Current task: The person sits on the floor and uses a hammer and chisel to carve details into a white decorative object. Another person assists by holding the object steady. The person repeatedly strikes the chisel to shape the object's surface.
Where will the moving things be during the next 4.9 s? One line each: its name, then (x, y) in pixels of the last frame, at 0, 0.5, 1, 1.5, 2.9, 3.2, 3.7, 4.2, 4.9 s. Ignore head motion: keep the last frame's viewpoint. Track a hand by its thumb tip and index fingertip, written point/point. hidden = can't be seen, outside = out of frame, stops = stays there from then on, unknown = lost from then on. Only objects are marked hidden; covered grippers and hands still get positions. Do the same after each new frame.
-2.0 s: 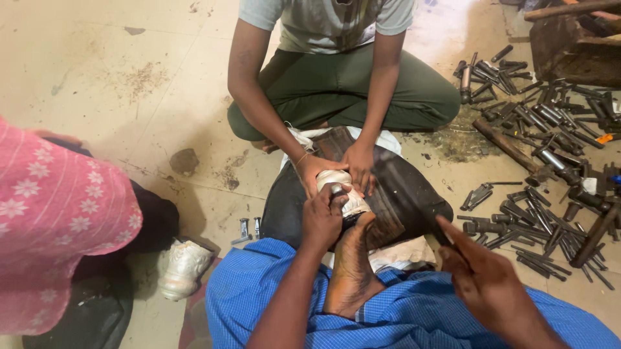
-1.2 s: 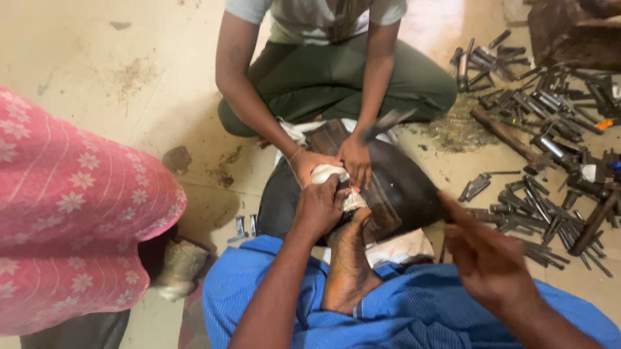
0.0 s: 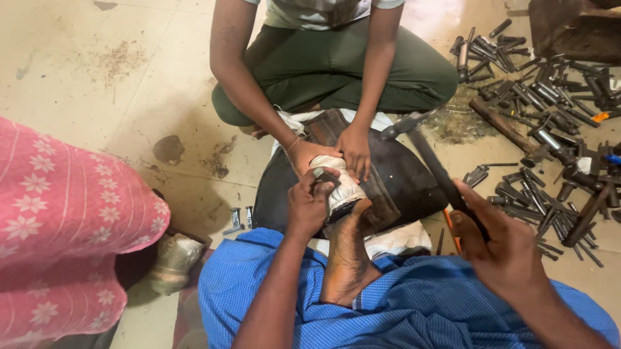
dark-handled hammer: (434, 167) (360, 193) (398, 206) (397, 201) (446, 175) (460, 202) (442, 207) (413, 219) (446, 161)
flat steel chisel: (325, 176) (324, 182) (334, 187) (340, 189) (342, 175) (345, 181) (353, 185) (357, 194) (343, 169)
left hand: (330, 181)/(332, 173) (339, 185)/(337, 178) (341, 190)/(337, 188) (340, 192)/(341, 177) (344, 180)/(334, 171) (343, 187)/(336, 182) (344, 195)/(347, 178) (344, 197)/(343, 176) (344, 179)/(335, 168)
right hand: (455, 218)/(459, 182) (432, 238)/(409, 198) (441, 246)/(432, 228) (440, 250)/(430, 225) (436, 239)/(440, 198) (438, 253)/(440, 222) (429, 270)/(437, 241) (413, 274)/(419, 245) (441, 232)/(446, 195)

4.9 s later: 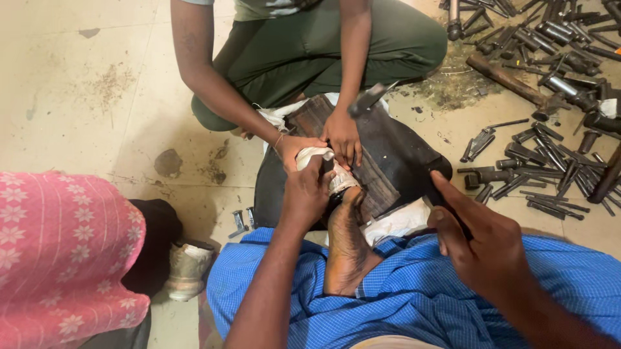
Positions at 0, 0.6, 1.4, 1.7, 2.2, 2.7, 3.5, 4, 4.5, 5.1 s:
dark-handled hammer: (412, 150) (379, 181) (351, 182) (356, 180) (380, 214) (400, 229) (400, 229) (400, 229) (391, 218) (423, 174)
flat steel chisel: (327, 163) (251, 224) (215, 253) (213, 249) (219, 227) (224, 211) (227, 206) stops
flat steel chisel: hidden hidden hidden hidden hidden hidden hidden (487, 172) (318, 211) (327, 154)
left hand: (333, 172)/(322, 162) (262, 220)/(258, 214) (226, 248)/(225, 241) (223, 246)/(221, 240) (220, 216)/(209, 211) (236, 223)/(223, 217) (280, 243)/(275, 230) (353, 252)/(349, 226) (337, 216)/(328, 199) (335, 168)/(326, 153)
right hand: (435, 219)/(435, 179) (403, 209)/(402, 176) (396, 217)/(383, 189) (391, 205)/(386, 178) (401, 233)/(392, 228) (446, 219)/(447, 209) (525, 160)/(531, 147) (500, 173)/(505, 169) (406, 237)/(411, 214) (462, 221)/(458, 197)

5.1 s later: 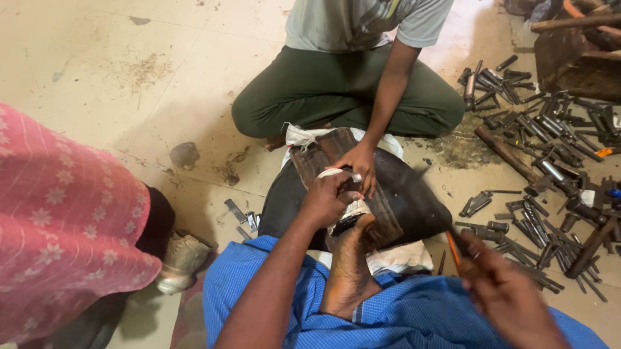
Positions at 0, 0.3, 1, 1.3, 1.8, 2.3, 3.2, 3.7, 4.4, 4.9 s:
dark-handled hammer: (441, 218) (411, 202) (408, 218) (414, 227) (426, 238) (438, 192) (425, 244) (419, 250) (448, 216) (404, 204)
flat steel chisel: (352, 181) (354, 181) (358, 190) (361, 195) (365, 203) (336, 189) (349, 205) (352, 213) (322, 180) (338, 197)
left hand: (358, 196)/(351, 180) (360, 194)/(351, 182) (362, 204)/(359, 183) (357, 205)/(361, 184) (356, 212)/(362, 195) (342, 194)/(336, 186) (345, 211)/(349, 192) (345, 215)/(351, 196) (329, 186)/(323, 177) (343, 201)/(341, 191)
right hand: (469, 271)/(466, 248) (444, 238)/(441, 243) (443, 272)/(443, 243) (444, 274)/(449, 243) (438, 279)/(439, 257) (459, 248)/(461, 216) (440, 271)/(441, 247) (434, 270)/(436, 252) (454, 255)/(458, 234) (434, 247)/(429, 218)

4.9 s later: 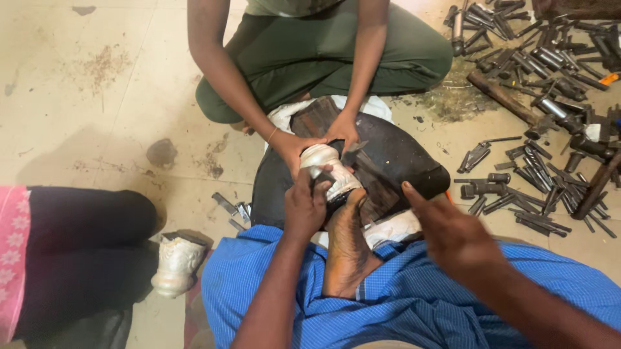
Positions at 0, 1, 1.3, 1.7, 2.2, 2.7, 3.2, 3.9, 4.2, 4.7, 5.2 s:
dark-handled hammer: (390, 177) (403, 186) (409, 189) (447, 176) (402, 159) (476, 164) (420, 182) (406, 189) (525, 189) (448, 156) (367, 161)
flat steel chisel: (322, 176) (339, 175) (343, 179) (315, 164) (335, 163) (343, 166) (348, 173) (346, 177) (268, 185) (314, 167) (327, 166)
left hand: (328, 179)/(325, 169) (335, 185)/(336, 171) (341, 190)/(339, 169) (326, 173)/(318, 163) (338, 174)/(330, 160) (337, 181)/(337, 154) (342, 184)/(340, 173) (340, 185)/(337, 171) (273, 187)/(262, 173) (319, 173)/(317, 160) (332, 171)/(328, 154)
right hand: (430, 216)/(420, 187) (437, 226)/(435, 202) (436, 235)/(435, 207) (453, 214)/(459, 192) (437, 195)/(436, 176) (446, 209)/(458, 175) (433, 230)/(434, 206) (434, 229)/(433, 214) (460, 190)/(460, 185) (454, 192)/(458, 165) (411, 194)/(394, 163)

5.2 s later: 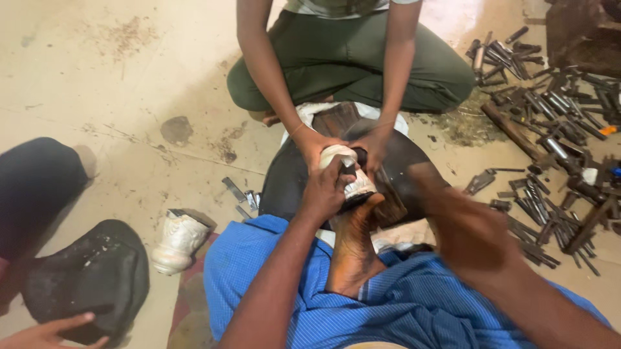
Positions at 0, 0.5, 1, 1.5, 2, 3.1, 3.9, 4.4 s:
dark-handled hammer: (403, 165) (411, 183) (419, 191) (408, 209) (484, 147) (438, 180) (414, 212) (422, 216)
flat steel chisel: (347, 168) (346, 176) (355, 183) (366, 194) (351, 161) (364, 168) (365, 187) (362, 193)
left hand: (352, 173)/(350, 157) (348, 180)/(353, 170) (347, 191)/(360, 170) (357, 193)/(368, 174) (356, 171)/(349, 151) (364, 183)/(361, 166) (352, 194)/(367, 177) (346, 198)/(359, 176)
right hand: (441, 202)/(430, 170) (440, 232)/(423, 190) (444, 243)/(439, 213) (440, 252)/(438, 228) (493, 213)/(495, 194) (455, 239)/(460, 209) (437, 261)/(437, 239) (437, 260)/(446, 233)

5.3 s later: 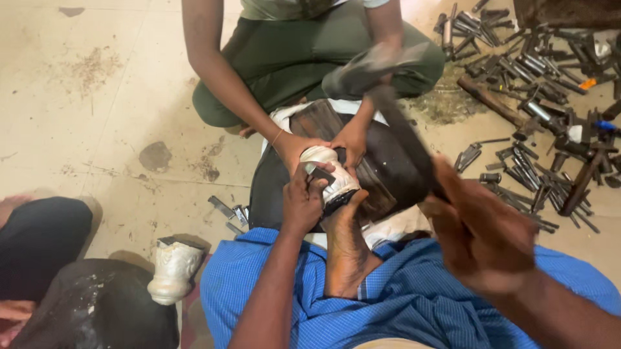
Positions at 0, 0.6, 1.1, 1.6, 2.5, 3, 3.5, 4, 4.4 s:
dark-handled hammer: (403, 131) (380, 181) (385, 173) (413, 187) (431, 162) (431, 125) (374, 179) (397, 144) (438, 139)
flat steel chisel: (319, 174) (324, 176) (329, 169) (336, 177) (321, 157) (325, 162) (324, 176) (324, 164) (330, 165)
left hand: (323, 176)/(322, 166) (330, 179)/(325, 171) (330, 182)/(327, 163) (333, 185)/(336, 170) (328, 166)/(320, 148) (331, 170)/(323, 156) (331, 179)/(325, 170) (333, 174)/(326, 160) (332, 174)/(326, 159)
right hand: (423, 206)/(421, 169) (429, 226)/(413, 197) (425, 220)/(422, 188) (432, 236)/(433, 214) (453, 223)/(466, 191) (432, 204)/(440, 166) (418, 232)/(413, 199) (432, 218)/(435, 179) (441, 217)/(448, 180)

